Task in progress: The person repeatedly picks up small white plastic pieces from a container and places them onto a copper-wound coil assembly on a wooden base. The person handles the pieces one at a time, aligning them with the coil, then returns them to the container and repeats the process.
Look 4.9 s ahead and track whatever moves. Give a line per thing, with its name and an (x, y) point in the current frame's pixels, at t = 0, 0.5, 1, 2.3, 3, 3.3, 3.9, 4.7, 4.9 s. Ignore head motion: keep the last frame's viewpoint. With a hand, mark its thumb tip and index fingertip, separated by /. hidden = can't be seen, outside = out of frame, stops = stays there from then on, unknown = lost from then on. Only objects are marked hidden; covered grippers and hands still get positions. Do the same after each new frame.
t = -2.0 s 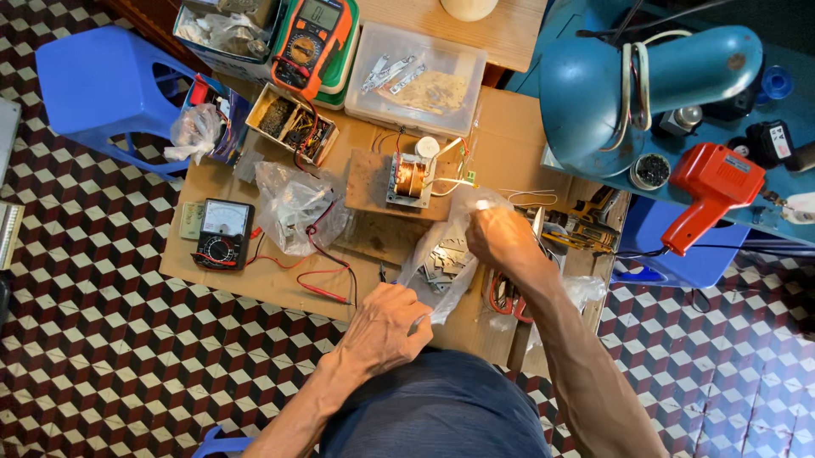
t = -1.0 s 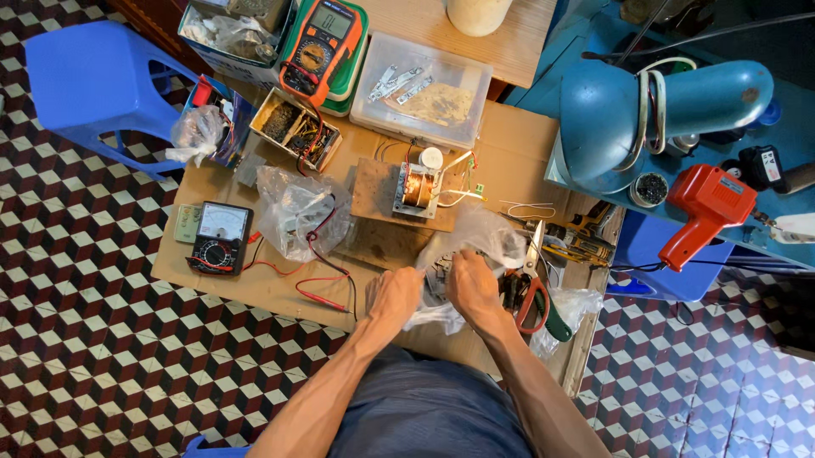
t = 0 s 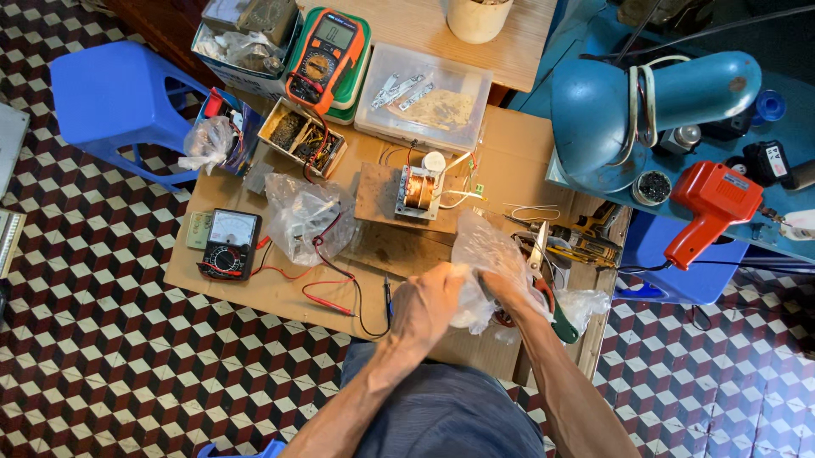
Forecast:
clear plastic bag: (484, 270) (475, 272) (473, 271) (490, 261) (473, 258) (469, 269) (469, 264) (473, 283) (475, 286)
stack of grey metal laminations: (463, 280) (473, 286) hidden (472, 272) (472, 283) (472, 288) (474, 290) (477, 292) (479, 298)
left hand: (457, 276)/(449, 285) (426, 271)/(423, 286) (426, 270)/(418, 284) (452, 265)/(443, 270) (470, 289)/(477, 278) (445, 295)/(470, 248) (469, 279)/(488, 248) (453, 269)/(475, 242) (441, 277)/(461, 250)
right hand: (468, 261)/(470, 241) (471, 252)/(466, 244) (460, 264)/(457, 247) (471, 258)/(480, 260) (453, 267)/(463, 257) (472, 277)/(491, 255) (468, 276)/(476, 272) (499, 294)/(493, 301) (510, 301)/(497, 306)

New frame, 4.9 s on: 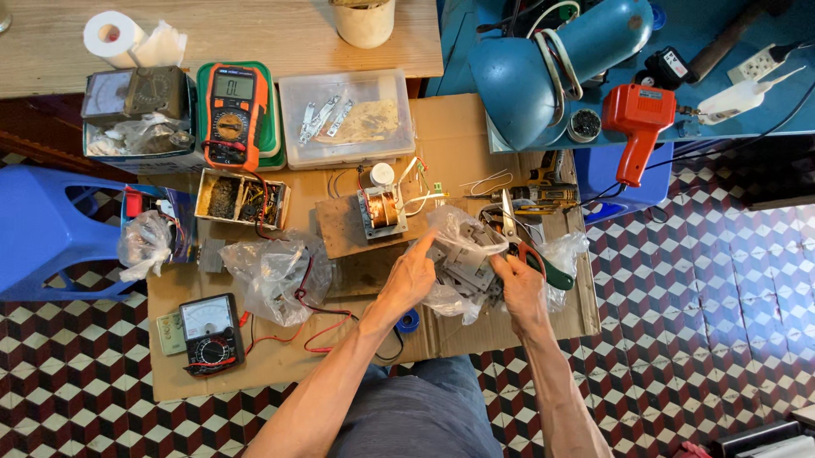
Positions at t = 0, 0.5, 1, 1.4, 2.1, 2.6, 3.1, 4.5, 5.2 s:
clear plastic bag: (458, 257) (439, 266) (449, 268) (447, 267) (449, 256) stops
stack of grey metal laminations: (466, 267) (480, 262) (479, 306) (472, 315) (422, 303) (405, 273) (342, 67) (372, 125) (366, 120)
narrow grey metal strip: hidden hidden hidden hidden (372, 280) (266, 247) (304, 161) hidden hidden
E-shaped metal plate: hidden hidden hidden hidden hidden hidden hidden (357, 118) (324, 98)
left hand: (424, 263)/(432, 231) (437, 337)/(436, 279) (419, 285)/(414, 247) (414, 254)/(421, 254) (359, 276)/(380, 275) (248, 240)/(265, 235) (294, 151)/(295, 139) (358, 137)/(340, 109) (300, 97)/(306, 103)
right hand: (494, 258)/(485, 268) (505, 255)/(496, 250) (503, 291)/(489, 291) (502, 306)/(488, 302) (455, 299)/(441, 293) (450, 258)/(425, 253) (375, 44)/(363, 53) (392, 120)/(396, 117) (372, 136)/(374, 104)

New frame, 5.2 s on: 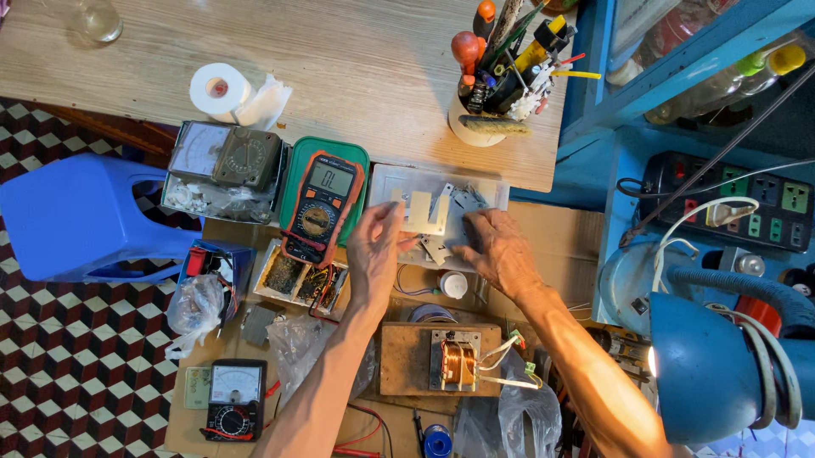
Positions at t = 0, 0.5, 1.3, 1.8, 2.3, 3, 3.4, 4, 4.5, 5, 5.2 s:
E-shaped metal plate: (423, 211) (384, 291) (378, 359) (388, 384) (376, 378) (384, 377) (405, 347) (423, 334) stops
E-shaped metal plate: hidden hidden (564, 332) (521, 373) (489, 361) (492, 350) (480, 341) (472, 343) (471, 350) stops
left hand: (398, 210)/(401, 207) (353, 271)/(366, 269) (365, 356)/(362, 340) (373, 368)/(376, 359) (358, 375)/(361, 355) (369, 379)/(369, 352) (387, 352)/(379, 329) (407, 331)/(406, 313) stops
right hand: (459, 249)/(470, 214) (456, 245)/(462, 222) (569, 345)/(561, 335) (535, 390)/(521, 375) (501, 366)/(495, 348) (500, 359)/(493, 342) (494, 354)/(488, 338) (487, 359)/(484, 336) (485, 366)/(483, 351) stops

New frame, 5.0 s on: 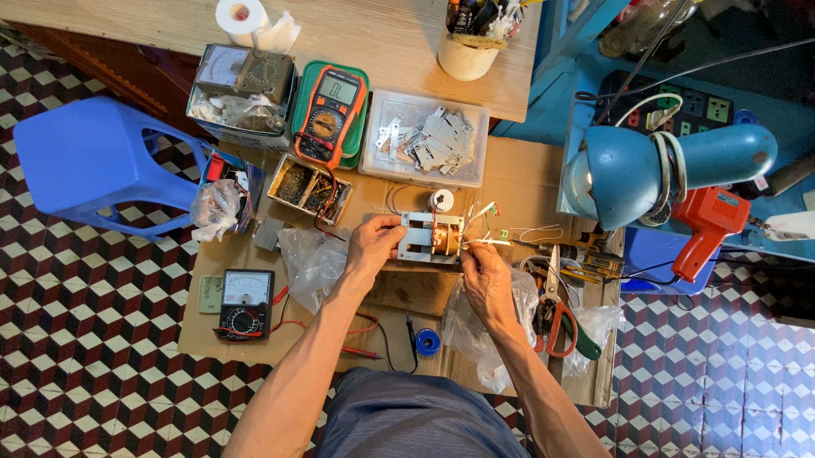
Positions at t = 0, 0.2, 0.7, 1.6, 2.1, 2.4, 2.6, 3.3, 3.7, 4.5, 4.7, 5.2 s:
E-shaped metal plate: (415, 237) (414, 236) (422, 238) (438, 245) hidden hidden hidden hidden hidden hidden hidden hidden
E-shaped metal plate: hidden hidden hidden hidden hidden hidden (441, 168) (444, 146) (421, 238) (401, 297) (403, 308) (463, 343)
narrow grey metal strip: hidden hidden hidden hidden hidden hidden hidden hidden hidden (420, 257) (388, 184) (403, 155)
left hand: (404, 229)/(403, 222) (403, 230)/(399, 223) (412, 233)/(406, 225) (407, 243)/(406, 222) (444, 191)/(448, 134) (442, 194)/(441, 148) (436, 190)/(433, 153) (423, 152)/(425, 157) (419, 248)/(420, 238) (405, 238)/(408, 251) (369, 184)/(374, 193) (416, 161)/(396, 149)
right hand: (466, 254)/(466, 244) (464, 254)/(465, 243) (465, 256)/(465, 243) (469, 268)/(471, 248) (510, 313)/(521, 300) (516, 319)/(526, 307) (520, 328)/(532, 315) (542, 302)/(542, 284) (437, 247)/(441, 213) (422, 283)/(415, 281) (426, 299)/(414, 287) (485, 341)/(476, 333)

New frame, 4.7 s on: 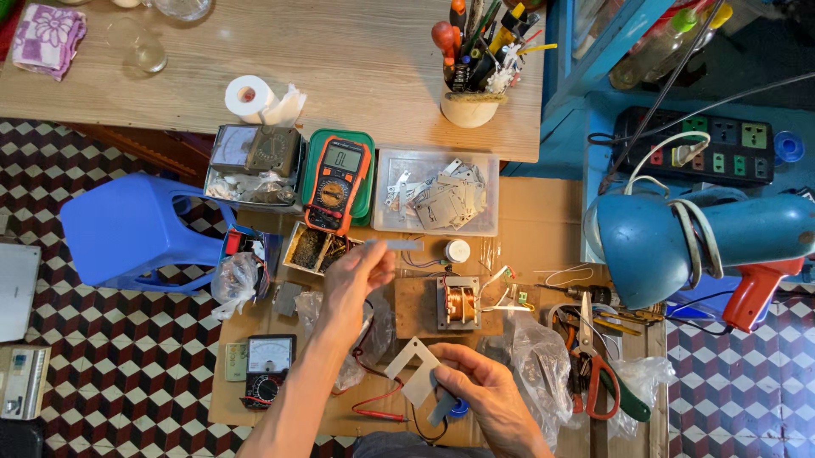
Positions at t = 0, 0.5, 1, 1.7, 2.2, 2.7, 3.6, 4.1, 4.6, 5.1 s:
E-shaped metal plate: (422, 378) (493, 402) (519, 344) (490, 312) (484, 306) (475, 301) (469, 303) (469, 301) hidden hidden
narrow grey metal strip: (397, 244) (413, 206) hidden hidden hidden hidden hidden hidden hidden hidden
E-shaped metal plate: hidden (445, 204) (438, 203) (405, 289) (423, 301) (427, 302) (439, 303) (446, 301) hidden hidden
left hand: (377, 248)/(384, 254) (427, 211)/(406, 200) (426, 202)/(414, 200) (391, 306)/(391, 298) (406, 316)/(411, 310) (413, 316)/(415, 311) (432, 321)/(426, 310) (431, 340)/(430, 307) (445, 225)/(425, 199) (427, 236)/(424, 210)
right hand: (443, 371)/(431, 353) (516, 402)/(506, 391) (539, 353)/(529, 343) (505, 314)/(497, 304) (500, 309)/(493, 300) (488, 306)/(482, 293) (484, 311)/(480, 297) (483, 323)/(479, 303) (550, 292)/(544, 283) (463, 197)/(463, 182)

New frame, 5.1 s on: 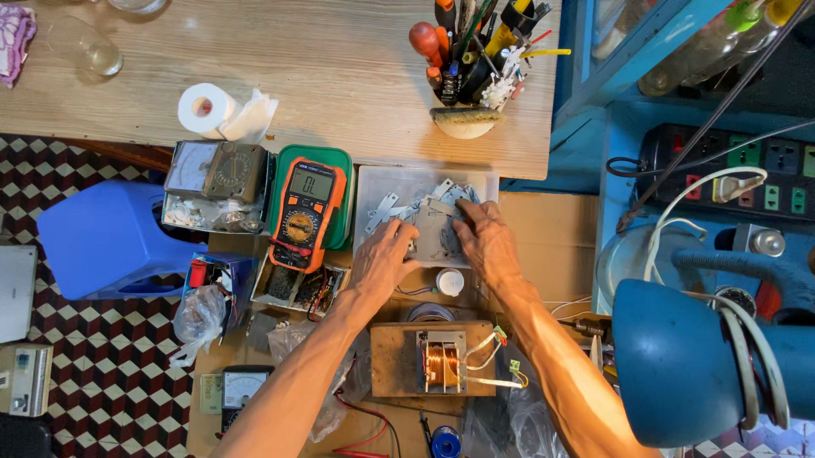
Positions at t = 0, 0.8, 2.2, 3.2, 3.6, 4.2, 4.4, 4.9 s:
E-shaped metal plate: (425, 234) (417, 225) (354, 346) (384, 391) (396, 366) (421, 359) stops
E-shaped metal plate: hidden (452, 210) (547, 345) (505, 359) (517, 360) (509, 352) (511, 353) (503, 353)
left hand: (416, 264)/(412, 235) (410, 248)/(400, 223) (351, 370)/(337, 323) (368, 383)/(373, 367) (381, 366)/(382, 340) (405, 355)/(405, 334) stops
right hand: (457, 222)/(458, 203) (473, 207)/(474, 206) (563, 356)/(575, 329) (526, 370)/(525, 352) (536, 368)/(535, 354) (527, 361)/(527, 343) (530, 360)/(529, 345) (521, 362)/(521, 344)

